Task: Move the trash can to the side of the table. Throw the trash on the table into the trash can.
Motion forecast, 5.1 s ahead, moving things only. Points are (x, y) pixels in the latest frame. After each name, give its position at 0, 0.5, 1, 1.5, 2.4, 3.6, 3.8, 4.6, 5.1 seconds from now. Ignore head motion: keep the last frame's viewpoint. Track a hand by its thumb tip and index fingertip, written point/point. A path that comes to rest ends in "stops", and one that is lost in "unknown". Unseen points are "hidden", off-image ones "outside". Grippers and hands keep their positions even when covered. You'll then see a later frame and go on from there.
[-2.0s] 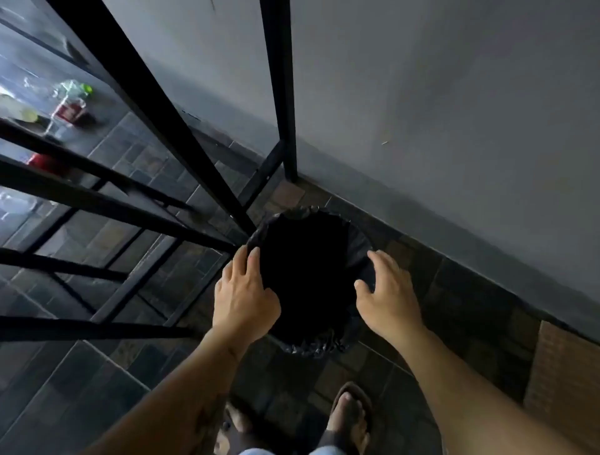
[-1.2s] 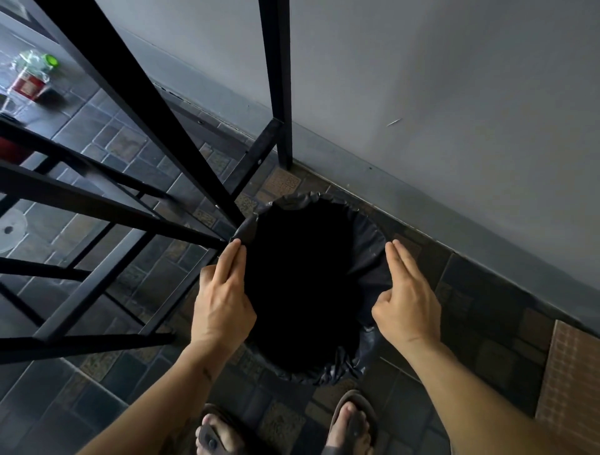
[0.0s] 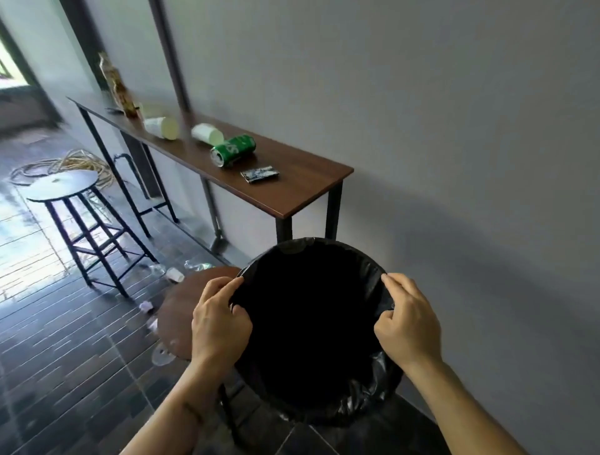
trash can with black liner: (315, 330) (93, 366) outside outside (87, 208) (145, 201) (149, 199) (140, 202) (147, 207)
small blue and silver wrapper: (260, 174) (260, 174) (260, 174) (260, 174) (260, 174) (266, 180) (260, 180) (169, 245) (169, 245)
green soda can: (232, 150) (232, 150) (232, 150) (232, 150) (232, 150) (232, 150) (232, 150) (215, 144) (240, 151)
left hand: (234, 307)/(241, 276) outside outside outside (60, 189)/(80, 169) (109, 189)/(125, 172) (111, 185)/(126, 170) (109, 191)/(124, 171) (114, 192)/(131, 173)
right hand: (395, 315)/(384, 275) (206, 324)/(201, 279) (59, 304)/(57, 270) (80, 221)/(76, 202) (139, 204)/(150, 186) (232, 173)/(257, 160) (227, 170)/(248, 156) (179, 150)/(189, 138) (202, 150)/(214, 142)

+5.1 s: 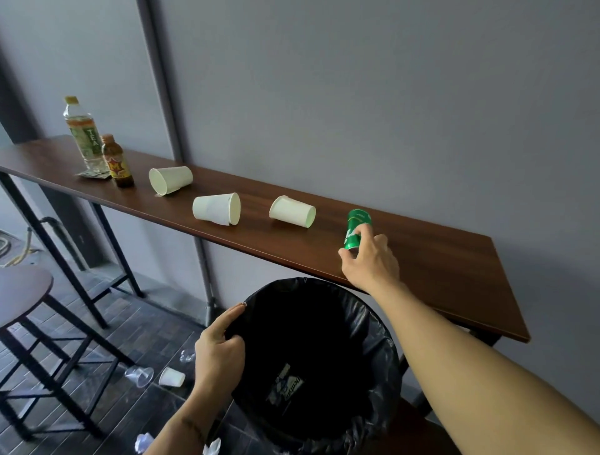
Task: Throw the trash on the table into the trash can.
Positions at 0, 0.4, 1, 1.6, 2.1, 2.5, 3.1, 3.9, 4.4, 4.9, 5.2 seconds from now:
trash can with black liner: (314, 364) (313, 364) (315, 368) (303, 371) (214, 341) (155, 320) (166, 290) (194, 287) (189, 294) (153, 305) (117, 310)
green soda can: (356, 233) (331, 241) (301, 344) outside stops
white paper cup: (217, 208) (217, 208) (217, 208) (217, 208) (217, 208) (217, 208) (190, 204) outside stops
white paper cup: (292, 211) (292, 211) (292, 211) (292, 211) (292, 211) (292, 211) (292, 211) (292, 211) (234, 198) (154, 297) outside
left hand: (233, 345)/(247, 305) (235, 345)/(249, 307) (234, 343)/(249, 305) (225, 349)/(240, 311) (134, 325)/(153, 281) (92, 307)/(106, 266) (109, 289)/(117, 251) (140, 286)/(141, 256) (130, 293)/(136, 260) (87, 307)/(91, 269) (49, 315)/(53, 274)
right hand: (342, 248)/(357, 235) (335, 275)/(340, 249) (316, 368)/(307, 340) (341, 329)/(341, 305) (260, 294)/(262, 272) (201, 232)/(205, 199) (210, 219)/(205, 196) (227, 221)/(231, 196) (245, 216)/(249, 187) (157, 315)/(158, 285) (172, 289)/(180, 264)

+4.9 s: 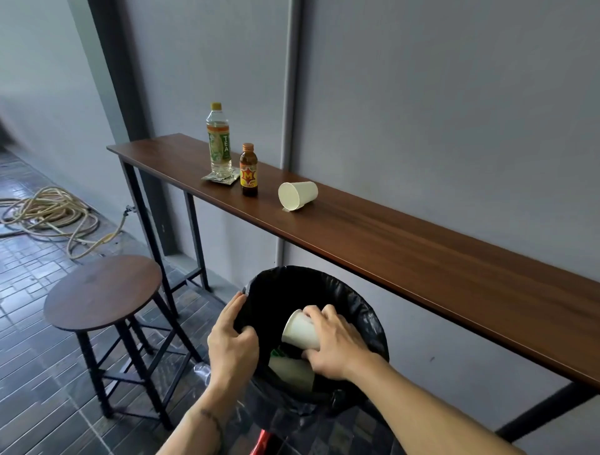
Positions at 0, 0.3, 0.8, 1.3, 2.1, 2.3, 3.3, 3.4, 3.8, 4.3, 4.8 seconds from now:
trash can with black liner: (311, 344) (281, 347) (240, 344) (217, 298) (132, 251) (120, 255) (120, 248) (121, 249) (126, 247) (124, 249) (117, 249)
white paper cup: (302, 330) (152, 264) stops
white paper cup: (298, 195) (298, 195) (298, 195) (298, 195) (298, 195) (298, 195) (298, 195) (293, 193) (300, 196) (288, 181) (146, 225)
left hand: (247, 335)/(248, 292) (218, 341)/(219, 294) (166, 344)/(167, 297) (143, 315)/(145, 280) (57, 246)/(62, 220) (49, 247)/(58, 223) (64, 245)/(66, 225) (65, 246)/(67, 226) (65, 245)/(71, 226) (62, 245)/(67, 229) (58, 246)/(64, 226)
right hand: (305, 352)/(304, 317) (318, 324)/(322, 295) (308, 315)/(300, 289) (278, 266)/(264, 247) (192, 239)/(188, 221) (179, 240)/(176, 224) (249, 191)/(259, 178) (261, 196)/(272, 180) (277, 205)/(284, 185) (268, 188)/(275, 180) (131, 228)/(143, 213)

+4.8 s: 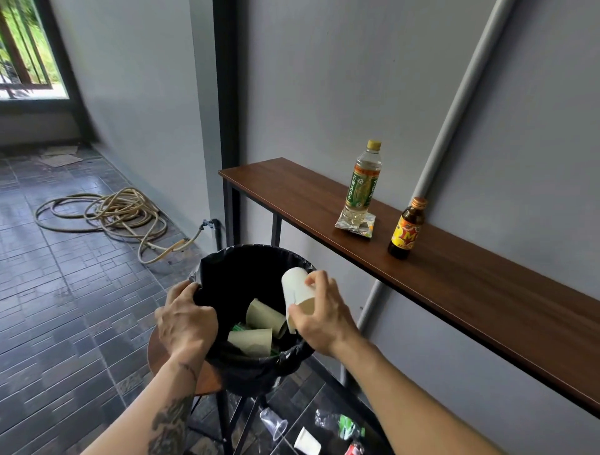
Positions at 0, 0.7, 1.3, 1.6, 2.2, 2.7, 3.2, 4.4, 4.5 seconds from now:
trash can with black liner: (256, 316) (261, 315) (267, 310) (266, 309) (266, 307) (262, 313) (266, 309) stops
white paper cup: (300, 296) (282, 327) stops
small brown bottle with yellow label: (407, 228) (406, 227) (400, 226) (283, 245) (265, 286) (251, 318) stops
silver foil snack packet: (355, 224) (355, 224) (355, 224) (355, 224) (355, 224) (355, 224) (355, 224) (349, 224) (343, 226)
right hand: (292, 305)/(307, 285) (395, 231)/(432, 222) (391, 228)/(411, 218) (278, 257)/(285, 245) (247, 296)/(251, 284) (355, 209)/(380, 199) (349, 195)/(369, 192) (346, 203)/(361, 194) (343, 205)/(353, 200)

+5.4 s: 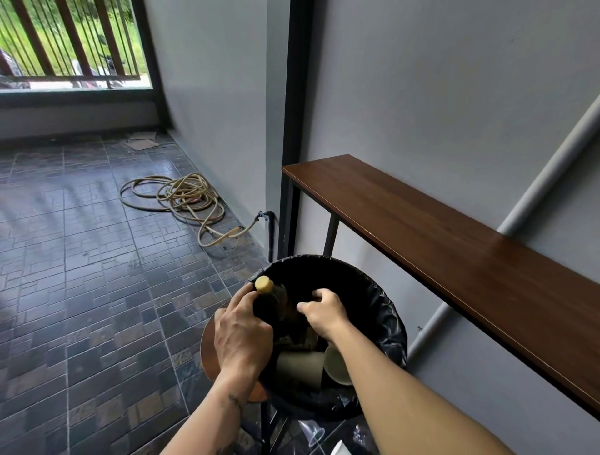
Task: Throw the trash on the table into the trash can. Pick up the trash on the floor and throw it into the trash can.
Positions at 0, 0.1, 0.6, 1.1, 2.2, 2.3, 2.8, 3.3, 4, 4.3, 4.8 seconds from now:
trash can with black liner: (328, 336) (328, 335) (326, 333) (320, 348) outside outside outside outside outside outside outside
left hand: (251, 318)/(258, 287) (250, 318)/(256, 287) (253, 322)/(258, 287) (252, 339)/(258, 297) outside outside outside outside outside outside outside
right hand: (299, 305)/(308, 294) (307, 305)/(314, 290) (389, 331)/(398, 307) (404, 359)/(398, 323) outside outside outside outside outside outside outside

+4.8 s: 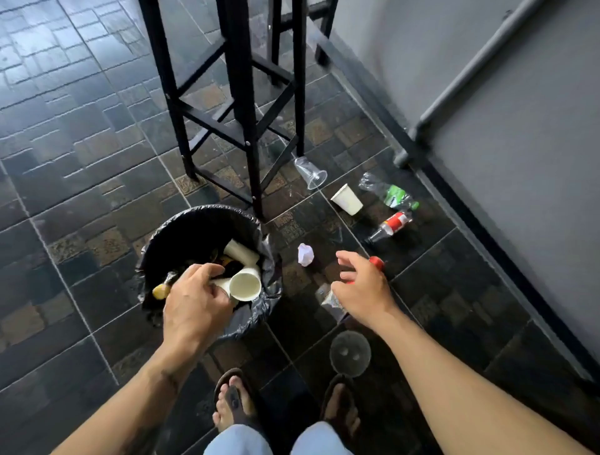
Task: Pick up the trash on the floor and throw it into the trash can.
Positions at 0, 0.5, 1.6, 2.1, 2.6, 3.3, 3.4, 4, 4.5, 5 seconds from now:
clear plastic cup: (331, 301) (331, 301) (326, 249) (322, 259) (329, 235) (217, 206) (194, 225) (212, 247) stops
crumpled pale lilac paper: (306, 254) (306, 254) (315, 257) (310, 254) (323, 236) (212, 233) (185, 252) (201, 270) (227, 277) hidden
crumpled white tissue: (379, 308) (379, 308) (381, 243) hidden hidden (273, 219) (247, 241) (246, 263) (244, 266) (243, 269)
clear cola bottle with red label: (391, 226) (391, 226) (391, 226) (396, 223) (388, 213) (283, 209) (256, 230) (217, 271) hidden hidden
red soda can: (375, 264) (375, 264) (375, 264) (375, 264) (375, 264) (375, 264) (375, 264) (375, 264) (375, 264) (368, 281)
left hand: (214, 287)/(223, 268) (343, 299)/(354, 286) (323, 267)/(316, 248) (315, 268)/(314, 251) (326, 253)/(322, 233) (224, 241)/(208, 219) (202, 260)/(182, 241) (201, 280)/(189, 259) (301, 237)/(308, 226) (345, 233)/(345, 222)
right hand: (335, 284)/(336, 253) (398, 323)/(397, 299) (383, 248)/(378, 237) (373, 254)/(366, 236) (368, 234)/(362, 224) (282, 227)/(272, 208) (257, 249)/(243, 232) (256, 269)/(237, 258) (367, 252)/(360, 230) (383, 282)/(374, 254)

